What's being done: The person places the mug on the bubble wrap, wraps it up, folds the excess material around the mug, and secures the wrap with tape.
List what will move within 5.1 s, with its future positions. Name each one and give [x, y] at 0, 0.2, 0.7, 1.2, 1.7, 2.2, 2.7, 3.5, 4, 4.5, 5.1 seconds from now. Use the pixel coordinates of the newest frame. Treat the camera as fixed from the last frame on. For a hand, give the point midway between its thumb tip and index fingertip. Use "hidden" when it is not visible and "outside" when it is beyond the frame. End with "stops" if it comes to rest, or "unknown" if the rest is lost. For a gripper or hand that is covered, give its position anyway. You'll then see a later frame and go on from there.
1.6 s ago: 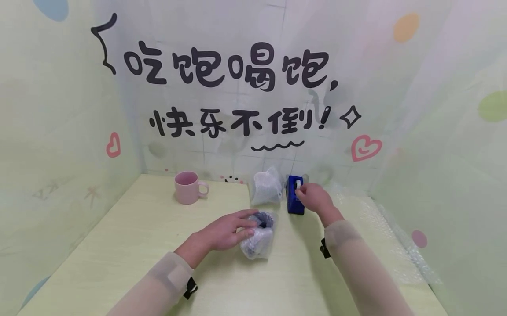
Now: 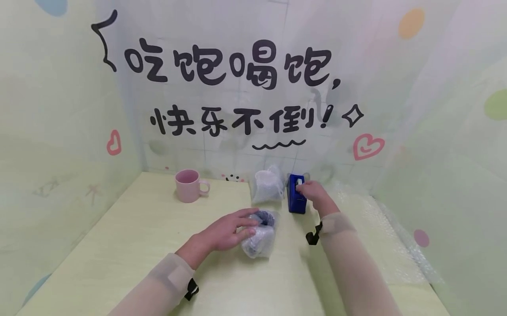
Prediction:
strip of clear tape: hidden hidden hidden hidden hidden hidden hidden hidden [299, 203] [290, 211] [264, 202]
right hand: [292, 188] [291, 194] [291, 197] [295, 202] [286, 216] [287, 240] unknown

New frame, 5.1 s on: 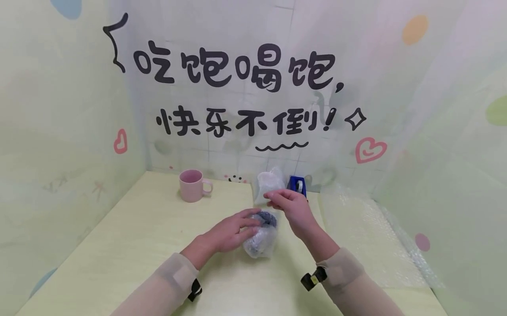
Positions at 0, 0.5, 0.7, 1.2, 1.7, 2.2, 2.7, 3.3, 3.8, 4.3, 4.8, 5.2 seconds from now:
bubble-wrapped blue-grey mug: [261, 234] [261, 235] [262, 235] [261, 235] [262, 235] [261, 235] [261, 236] [261, 235] [259, 233] [257, 234] [255, 234] [250, 227]
strip of clear tape: [267, 203] [266, 204] [267, 203] [264, 209] [263, 213] [262, 217] hidden hidden hidden hidden hidden hidden
left hand: [252, 226] [255, 227] [256, 231] [256, 230] [256, 231] [256, 230] [257, 231] [256, 232] [250, 203] [244, 208] [231, 226] [226, 220]
right hand: [260, 196] [258, 195] [258, 193] [257, 200] [259, 206] [256, 213] [256, 214] [257, 212] [260, 235] [257, 247] [266, 236] [260, 228]

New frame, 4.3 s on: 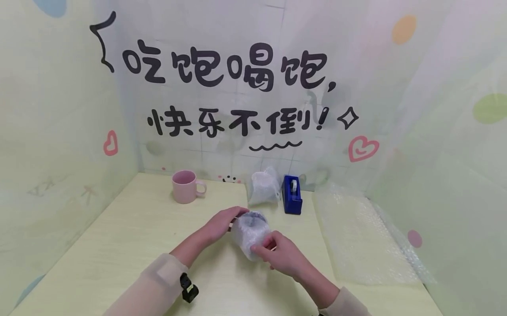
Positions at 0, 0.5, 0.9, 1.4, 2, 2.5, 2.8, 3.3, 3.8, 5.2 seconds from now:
bubble-wrapped blue-grey mug: [251, 234] [249, 235] [244, 228] [232, 198] [234, 184] stops
clear bubble wrap sheet: [365, 237] [365, 237] [365, 237] [365, 237] [365, 237] [365, 237] [365, 237] [367, 234] [367, 220] [263, 258]
left hand: [238, 209] [225, 227] [219, 221] [214, 193] [217, 182] [218, 183] [226, 202] [227, 230] [225, 233] [210, 218]
right hand: [251, 248] [260, 237] [254, 229] [239, 205] [233, 194] [240, 198] [271, 208] [328, 240] [339, 240] [276, 291]

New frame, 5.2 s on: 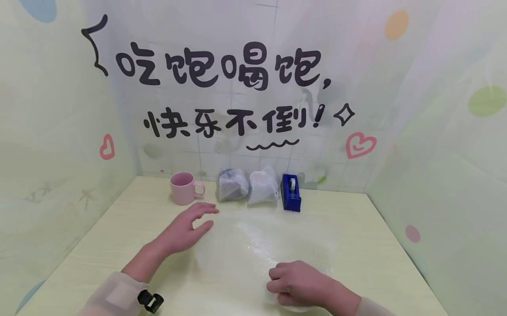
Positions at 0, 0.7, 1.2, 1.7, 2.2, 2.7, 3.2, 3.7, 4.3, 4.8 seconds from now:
pink mug: [183, 189] [183, 189] [183, 189] [183, 189] [184, 187] [184, 188] [188, 182] [248, 217] [258, 233] [259, 233]
clear bubble wrap sheet: [261, 256] [250, 263] [250, 265] [250, 265] [250, 263] [250, 264] [250, 265] hidden hidden hidden
left hand: [208, 219] [210, 262] [210, 263] [205, 224] [175, 181] [176, 186] [182, 179] [240, 213] [251, 228] [252, 230]
right hand: [276, 290] [279, 255] [280, 261] stops

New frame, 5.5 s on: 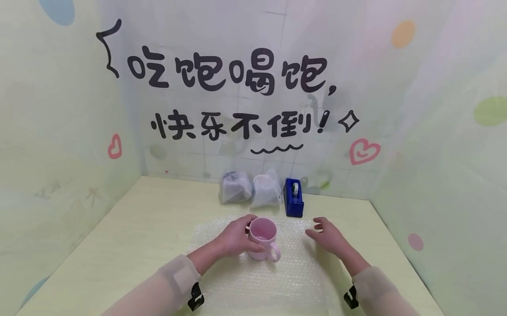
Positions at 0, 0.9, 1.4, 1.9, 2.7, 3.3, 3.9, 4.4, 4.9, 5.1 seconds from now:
left hand: [255, 236] [255, 236] [256, 236] [256, 236] [213, 212] [209, 220] [251, 224] [246, 234] stops
right hand: [300, 227] [279, 220] [260, 235] [264, 230] [268, 236] [268, 236] [268, 235] [268, 234] [265, 230] [264, 229]

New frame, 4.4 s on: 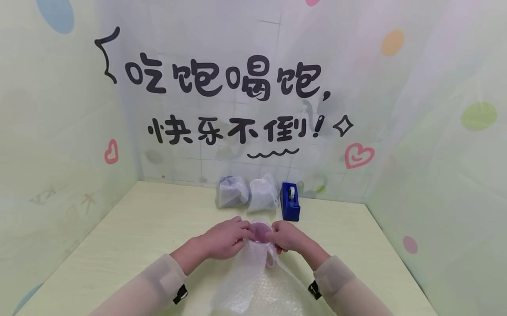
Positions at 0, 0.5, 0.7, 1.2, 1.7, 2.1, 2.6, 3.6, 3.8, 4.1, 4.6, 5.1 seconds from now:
clear bubble wrap sheet: [252, 275] [253, 274] [256, 274] [264, 271] [266, 271] [266, 271] [263, 266] [257, 246] [256, 246] [253, 247] [253, 251] [253, 251]
left hand: [243, 239] [242, 239] [243, 241] [245, 243] [246, 242] [247, 242] [245, 242] [246, 237] [246, 225] [244, 223] [245, 236] [244, 237]
right hand: [264, 238] [262, 234] [260, 233] [260, 232] [260, 230] [260, 241] [257, 292] [252, 220] [256, 225] [250, 239] [248, 244] [247, 245]

